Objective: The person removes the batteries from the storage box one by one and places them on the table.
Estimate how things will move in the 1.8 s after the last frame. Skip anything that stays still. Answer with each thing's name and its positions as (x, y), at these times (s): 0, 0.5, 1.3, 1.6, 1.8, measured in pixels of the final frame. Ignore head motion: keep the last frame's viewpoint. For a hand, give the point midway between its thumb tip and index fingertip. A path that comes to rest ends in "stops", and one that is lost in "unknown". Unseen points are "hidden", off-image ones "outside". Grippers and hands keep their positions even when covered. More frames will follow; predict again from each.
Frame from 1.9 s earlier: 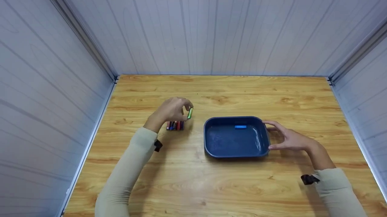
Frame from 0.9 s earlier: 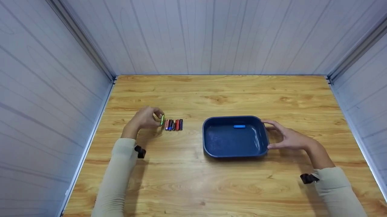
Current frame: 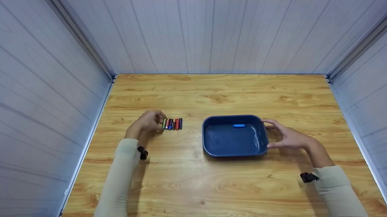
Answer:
left hand: (163, 124) (163, 123) (163, 116) (171, 111) (178, 109)

